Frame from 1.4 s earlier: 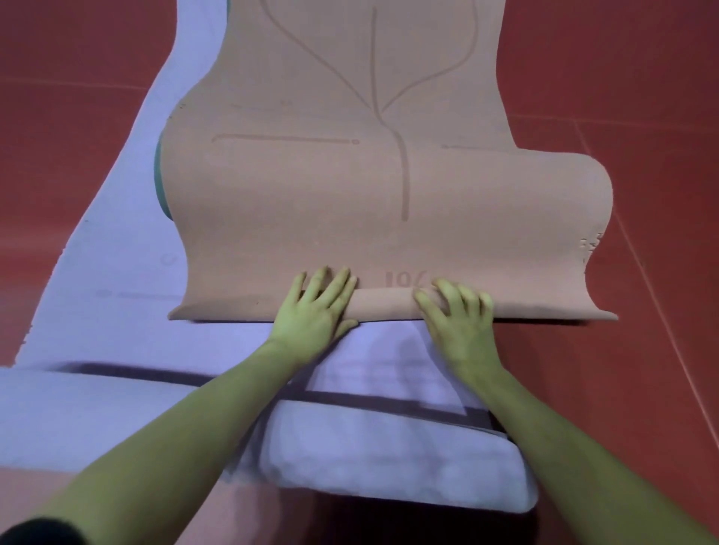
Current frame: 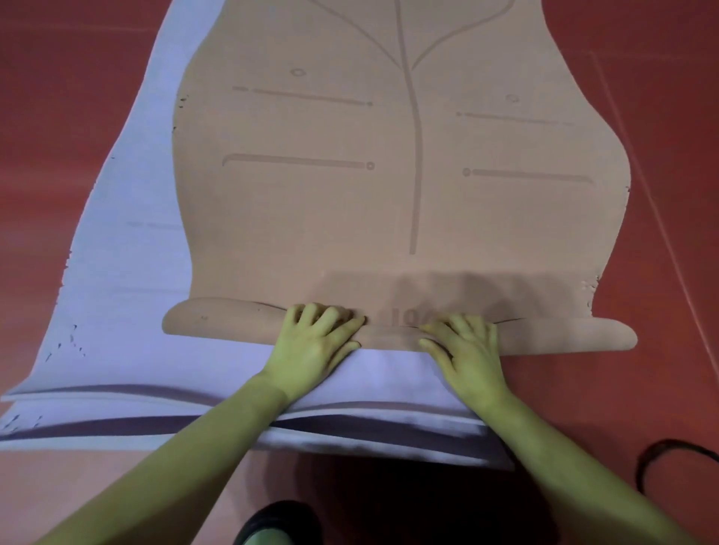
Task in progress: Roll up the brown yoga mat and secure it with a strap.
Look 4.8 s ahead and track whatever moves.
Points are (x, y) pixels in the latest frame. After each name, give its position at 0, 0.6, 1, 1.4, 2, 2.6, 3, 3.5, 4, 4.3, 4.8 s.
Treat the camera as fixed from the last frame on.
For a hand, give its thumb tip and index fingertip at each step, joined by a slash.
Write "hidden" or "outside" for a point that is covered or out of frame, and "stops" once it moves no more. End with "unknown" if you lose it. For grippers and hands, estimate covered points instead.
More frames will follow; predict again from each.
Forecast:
brown yoga mat: (395, 191) (398, 185) (402, 177) (400, 166) (401, 149) (400, 130) (407, 106) (413, 61) (397, 163) (388, 212) (388, 199)
left hand: (356, 332)/(360, 309) (361, 316)/(364, 289) (369, 294)/(372, 269) (374, 275)/(376, 249) (378, 252)/(382, 221) (395, 234)/(394, 196) (403, 215)/(410, 175) (414, 228)/(417, 177) (389, 350)/(394, 301) (391, 380)/(396, 334) (373, 341)/(373, 311)
right hand: (424, 335)/(423, 328) (424, 324)/(427, 308) (420, 306)/(427, 283) (420, 282)/(425, 258) (423, 251)/(422, 229) (435, 233)/(429, 211) (439, 223)/(450, 183) (457, 231)/(456, 198) (435, 351)/(429, 315) (427, 382)/(423, 340) (408, 338)/(410, 321)

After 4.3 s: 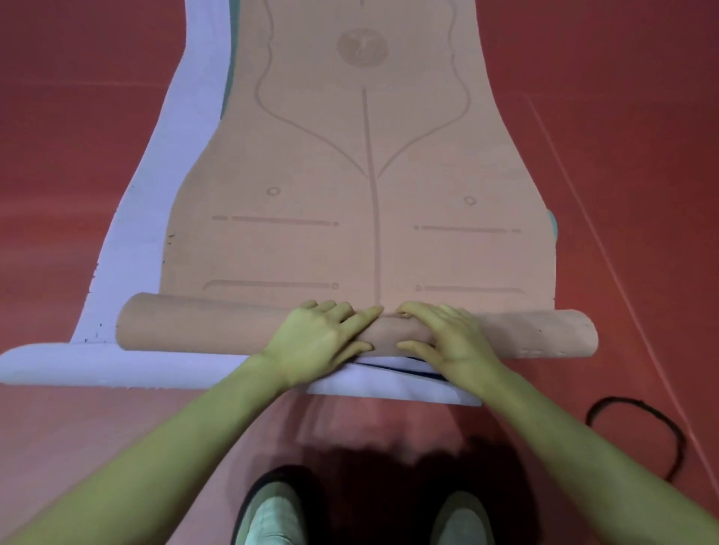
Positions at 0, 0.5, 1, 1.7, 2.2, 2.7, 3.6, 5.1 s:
brown yoga mat: (362, 211) (364, 208) (365, 205) (361, 194) (363, 183) (359, 161) (360, 129) (360, 181)
left hand: (370, 340)/(373, 308) (357, 321)/(357, 300) (357, 320)/(348, 289) (360, 287)/(359, 260) (367, 279)/(366, 239) (370, 263)/(365, 217) (375, 231)/(365, 180) (371, 309)/(370, 265)
right hand: (398, 338)/(396, 313) (385, 318)/(388, 307) (388, 304)/(390, 287) (391, 307)/(394, 273) (397, 273)/(401, 249) (397, 261)/(398, 227) (401, 232)/(404, 190) (409, 316)/(401, 275)

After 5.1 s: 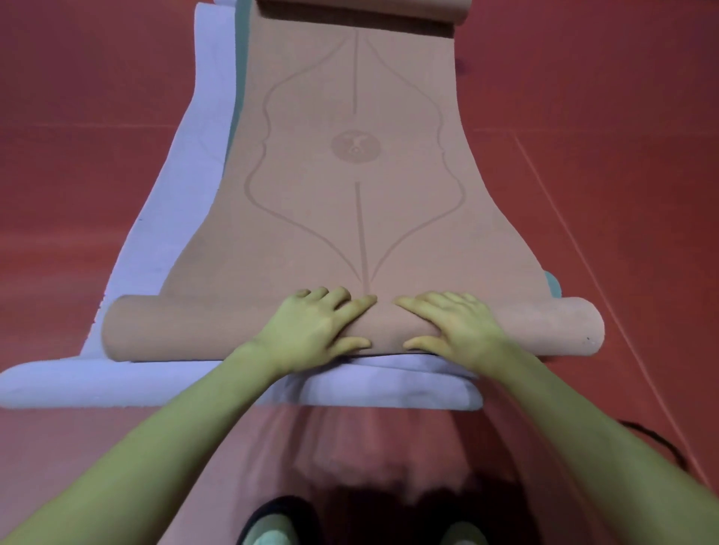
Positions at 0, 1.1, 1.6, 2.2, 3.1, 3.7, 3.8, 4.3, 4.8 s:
brown yoga mat: (354, 214) (355, 202) (353, 193) (352, 184) (352, 165) (350, 150) (349, 148) (348, 147) (350, 181)
left hand: (366, 334)/(365, 292) (372, 314)/(365, 273) (369, 285)/(363, 253) (365, 261)/(352, 254) (363, 228)/(357, 210) (358, 219)/(351, 201) (354, 224)/(347, 200) (343, 237)/(346, 192) (353, 273)/(354, 237)
right hand: (403, 341)/(395, 301) (389, 319)/(390, 275) (386, 301)/(393, 268) (385, 266)/(388, 246) (385, 234)/(384, 220) (380, 227)/(386, 202) (376, 232)/(384, 191) (375, 228)/(386, 198) (381, 274)/(393, 241)

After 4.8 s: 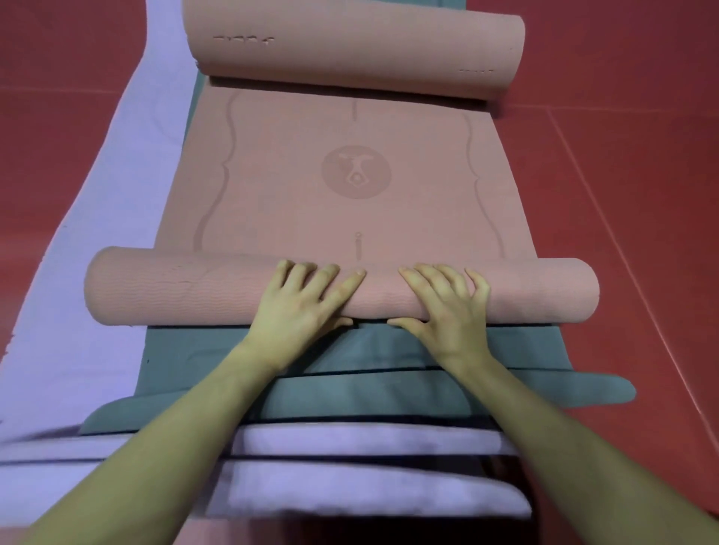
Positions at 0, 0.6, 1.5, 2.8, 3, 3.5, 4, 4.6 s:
brown yoga mat: (348, 185) (354, 256) (349, 216) (352, 171) (352, 174) (351, 237) (353, 289) (351, 257)
left hand: (350, 311)/(352, 264) (359, 413)/(351, 346) (356, 323)/(341, 289) (345, 283)/(338, 215) (348, 281)/(345, 221) (357, 357)/(351, 299) (358, 422)/(348, 352) (340, 335)/(325, 299)
right hand: (388, 315)/(405, 268) (396, 417)/(405, 350) (393, 307)/(394, 280) (386, 273)/(392, 208) (386, 280)/(397, 227) (390, 359)/(408, 301) (393, 425)/(403, 355) (390, 317)/(395, 293)

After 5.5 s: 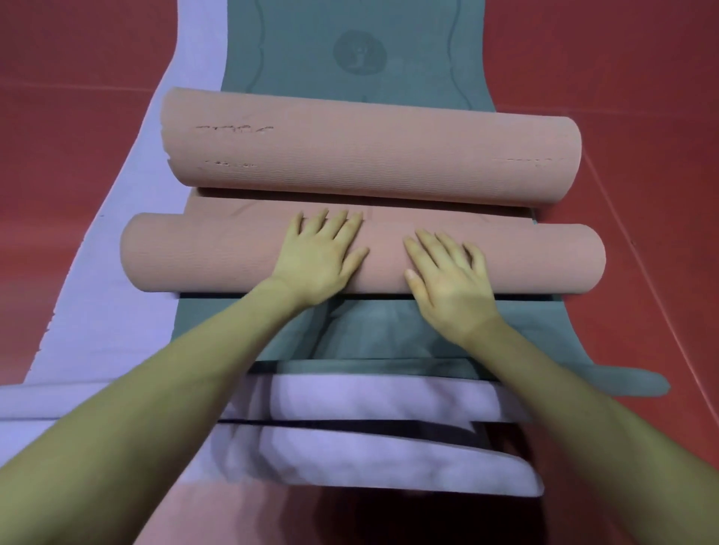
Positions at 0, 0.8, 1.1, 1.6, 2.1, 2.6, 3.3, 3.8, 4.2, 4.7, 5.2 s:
brown yoga mat: (366, 214) (364, 207) (365, 243) (371, 320) (371, 303) (370, 258) (371, 229) (368, 206) (367, 193) (368, 198) (368, 265)
left hand: (364, 250)/(354, 219) (348, 284)/(352, 211) (357, 327)/(358, 251) (365, 409)/(363, 323) (383, 301)/(362, 256) (372, 239)/(353, 199) (365, 217)/(352, 189) (352, 187)/(336, 174) (365, 226)/(343, 172) (353, 255)/(352, 179) (342, 342)/(353, 257)
right hand: (409, 268)/(411, 243) (393, 278)/(401, 211) (395, 324)/(410, 253) (402, 406)/(416, 322) (401, 363)/(418, 313) (408, 257)/(413, 218) (400, 217)/(406, 190) (385, 210)/(391, 180) (375, 217)/(390, 167) (386, 255)/(391, 186) (393, 339)/(399, 263)

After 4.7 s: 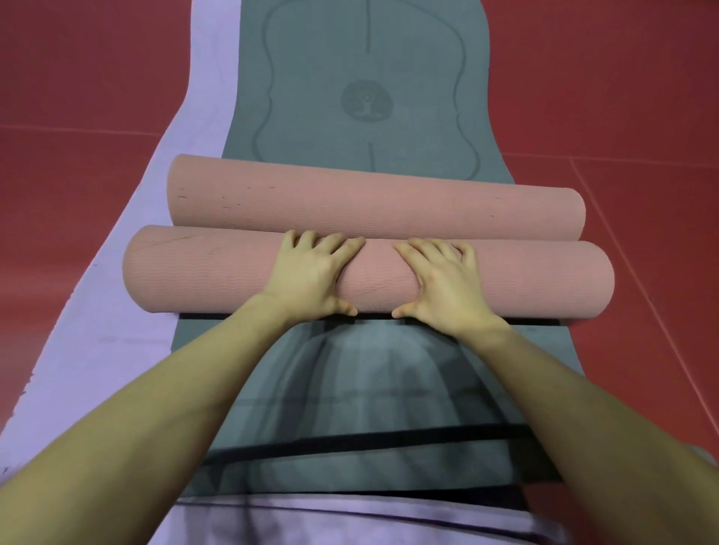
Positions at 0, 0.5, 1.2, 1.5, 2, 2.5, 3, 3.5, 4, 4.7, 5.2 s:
brown yoga mat: (373, 256) (372, 332) (380, 399) (374, 377) (373, 334) (371, 312) (370, 293) (370, 274) (366, 280) (386, 398) (387, 382)
left hand: (356, 317)/(357, 236) (342, 417)/(357, 326) (375, 405)/(365, 352) (367, 331)/(358, 297) (375, 352)/(356, 303) (364, 286)/(352, 243) (365, 272)/(353, 240) (362, 312)/(349, 248) (341, 343)/(345, 258) (362, 462)/(375, 369) (386, 349)/(374, 312)
right hand: (392, 316)/(398, 244) (399, 416)/(406, 330) (409, 433)/(405, 384) (402, 403)/(396, 346) (399, 293)/(409, 260) (388, 297)/(396, 260) (385, 279)/(390, 246) (382, 332)/(393, 233) (391, 338)/(398, 259) (406, 467)/(423, 368) (411, 382)/(409, 345)

